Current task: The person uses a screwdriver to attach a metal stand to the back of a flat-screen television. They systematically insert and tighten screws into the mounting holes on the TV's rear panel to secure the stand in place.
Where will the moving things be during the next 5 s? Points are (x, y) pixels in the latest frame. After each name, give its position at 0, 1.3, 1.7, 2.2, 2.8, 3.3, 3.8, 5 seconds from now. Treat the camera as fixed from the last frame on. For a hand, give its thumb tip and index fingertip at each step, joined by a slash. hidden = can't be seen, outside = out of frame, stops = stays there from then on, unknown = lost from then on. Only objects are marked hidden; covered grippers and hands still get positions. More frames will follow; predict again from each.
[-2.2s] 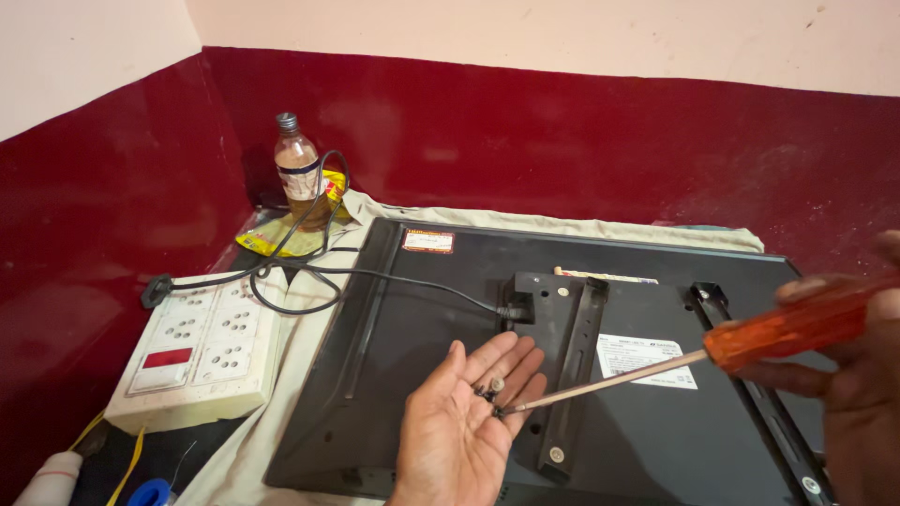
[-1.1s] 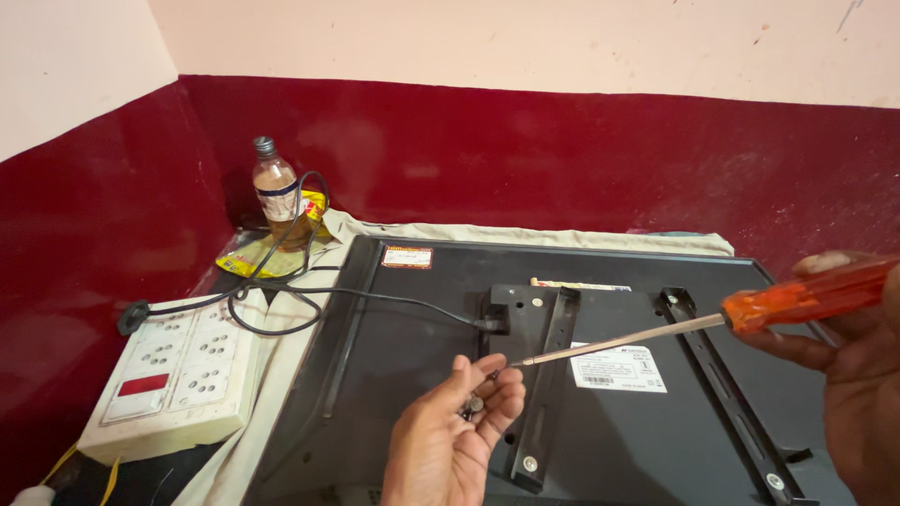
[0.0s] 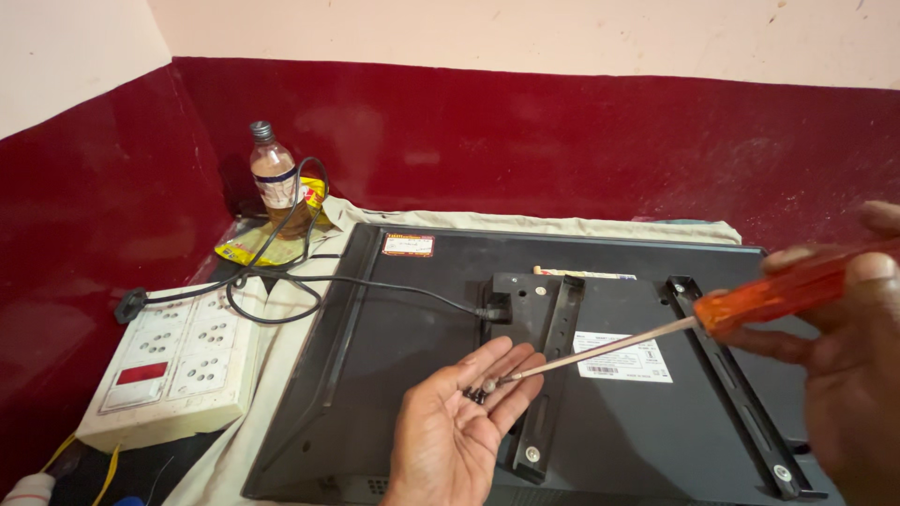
orange-handled screwdriver: (714, 313) (756, 287) (775, 289) (778, 274) (712, 220) (642, 201) (636, 157) (618, 201)
small black screw: hidden (512, 353) (525, 357) (528, 351) (528, 306) (539, 243) (555, 182) (542, 213)
left hand: (462, 360)/(509, 346) (499, 357)/(500, 354) (507, 359)/(512, 359) (512, 358)/(517, 355) (461, 333)/(498, 347) (527, 306)/(508, 296) (567, 351)/(510, 307) (568, 358)/(510, 332)
right hand: (864, 261)/(846, 205) outside/(850, 218) outside/(880, 210) (856, 244)/(853, 198) (737, 177)/(768, 138) (647, 179)/(666, 162) (637, 176)/(681, 90) (624, 222)/(658, 148)

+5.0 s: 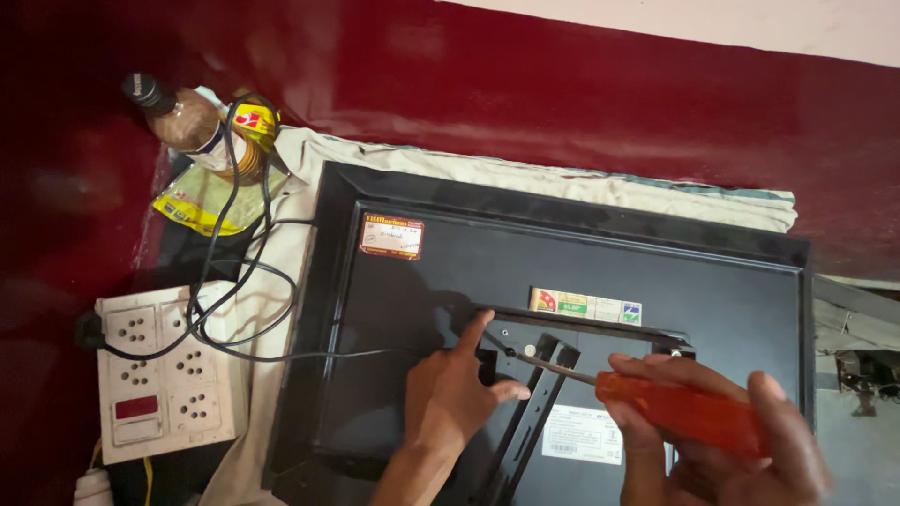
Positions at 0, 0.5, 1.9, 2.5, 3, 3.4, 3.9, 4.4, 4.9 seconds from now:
orange-handled screwdriver: (630, 394) (577, 390) (570, 381) (571, 392) (578, 407) (581, 415) (574, 388) (564, 394) (552, 396)
left hand: (526, 398)/(480, 316) (529, 397)/(479, 315) (531, 399)/(472, 333) (522, 396)/(475, 329) (525, 403)/(472, 335) (519, 401)/(474, 329) (524, 394)/(464, 332) stops
right hand: (630, 395)/(750, 355) (567, 393)/(640, 342) (557, 380)/(606, 329) (524, 410)/(590, 345) (530, 427)/(581, 362) (559, 404)/(575, 359) (559, 382)/(589, 332) (539, 384)/(588, 332) (531, 390)/(557, 340)

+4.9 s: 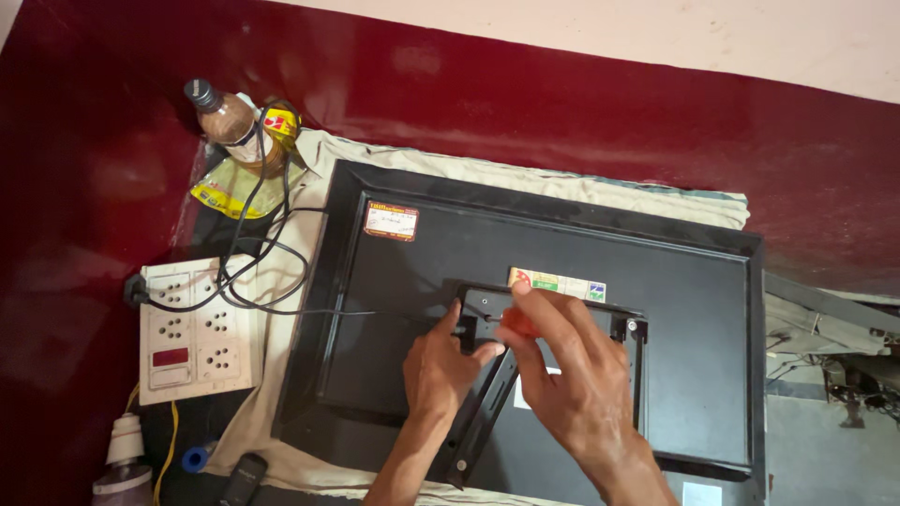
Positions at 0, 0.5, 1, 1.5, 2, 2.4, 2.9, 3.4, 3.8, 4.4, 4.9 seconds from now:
orange-handled screwdriver: (516, 322) (521, 315) (698, 369) (718, 427) (716, 420) (753, 426) (758, 485) outside (787, 496) (786, 474) (788, 468)
handful of small screws: hidden hidden (489, 363) (532, 355) (554, 357) hidden hidden hidden hidden hidden hidden
small black screw: hidden hidden hidden hidden hidden (579, 353) (597, 388) (607, 399) (613, 396) (615, 397) (614, 380)
left hand: (505, 347)/(459, 297) (507, 349)/(464, 301) (465, 343)/(500, 325) (497, 325)/(544, 310) (518, 329)/(568, 310) (557, 350)/(569, 334) (583, 391)/(587, 388) (590, 394)/(599, 396) (600, 388)/(611, 390) (601, 388)/(609, 387) (599, 384)/(608, 379)
right hand: (502, 323)/(519, 274) (516, 320)/(529, 273) (709, 361)/(779, 326) (754, 449)/(756, 415) (741, 438)/(758, 404) outside/(793, 407) (781, 495)/(765, 469) (840, 502)/(782, 477) outside/(812, 470) outside/(818, 463) outside/(838, 464)

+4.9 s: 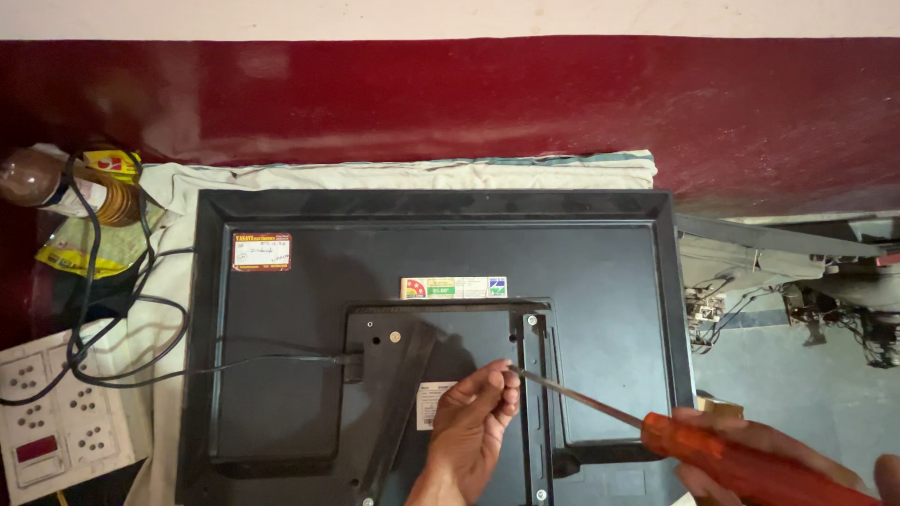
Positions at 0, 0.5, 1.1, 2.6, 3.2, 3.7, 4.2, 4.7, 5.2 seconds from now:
orange-handled screwdriver: (672, 437) (632, 388) (599, 368) (564, 363) (572, 383) stops
small black screw: (513, 368) (521, 342) (515, 338) hidden hidden hidden hidden hidden hidden
left hand: (497, 376)/(509, 368) (517, 383)/(500, 346) (513, 381)/(497, 342) (513, 386)/(518, 332) stops
right hand: (858, 422)/(712, 428) (651, 407)/(730, 370) (600, 376)/(673, 336) (570, 374)/(599, 311) (555, 375)/(596, 331) (548, 376)/(584, 328) (550, 379)/(593, 315) (556, 385)/(597, 328) (547, 383)/(593, 329)

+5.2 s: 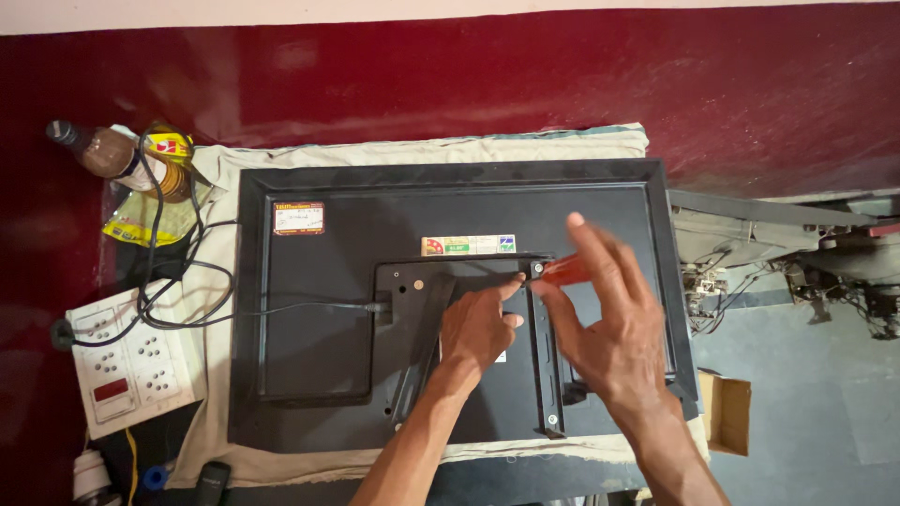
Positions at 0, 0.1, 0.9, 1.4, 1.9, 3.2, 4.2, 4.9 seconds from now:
orange-handled screwdriver: (558, 271) (560, 275) (563, 273) (562, 278) (560, 281) (680, 356) (747, 370) (739, 386)
handful of small screws: hidden hidden hidden hidden hidden (505, 332) (510, 344) (523, 328)
left hand: (513, 317)/(522, 272) (515, 316)/(524, 268) (516, 321)/(519, 275) (514, 319)/(521, 275) (510, 321)/(523, 274) (492, 318)/(511, 296) (505, 319)/(527, 305) (490, 298)/(537, 279)
right hand: (541, 286)/(576, 222) (561, 278)/(572, 218) (558, 278)/(571, 227) (558, 281)/(577, 238) (549, 285)/(573, 241) (701, 362)/(818, 344) (764, 375)/(790, 366) (796, 390)/(869, 383)

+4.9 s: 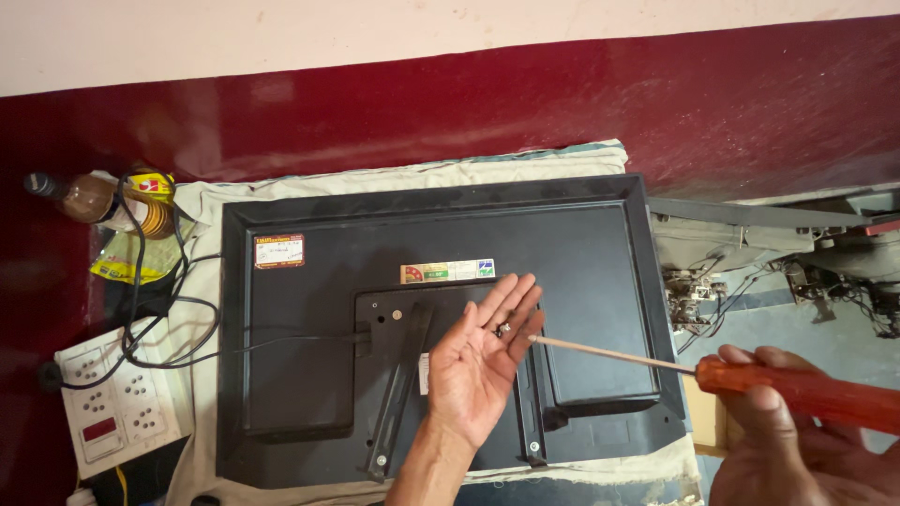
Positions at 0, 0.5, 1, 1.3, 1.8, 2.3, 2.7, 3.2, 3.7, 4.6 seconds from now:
orange-handled screwdriver: (714, 375) (714, 366) (709, 374) (713, 379) (716, 382) (754, 371) (738, 369) (740, 374) (731, 374) (720, 410)
small black screw: hidden hidden hidden hidden hidden (545, 309) (533, 315) (531, 315) (530, 320) (542, 352)
left hand: (466, 302)/(514, 280) (477, 303)/(526, 278) (506, 313)/(521, 283) (478, 300)/(522, 277) (477, 297)/(528, 274) (482, 301)/(528, 284) (515, 316)/(528, 304) (520, 323)/(518, 303) (523, 326)/(525, 308) (534, 348)/(541, 339)
right hand: (769, 375)/(842, 364) (771, 367)/(804, 363) (768, 371)/(772, 364) (769, 381)/(771, 366) (775, 384)/(778, 364) (832, 395)/(838, 376) (813, 388)/(822, 374) (817, 392)/(826, 378) (810, 385)/(811, 371) (747, 413)/(777, 391)

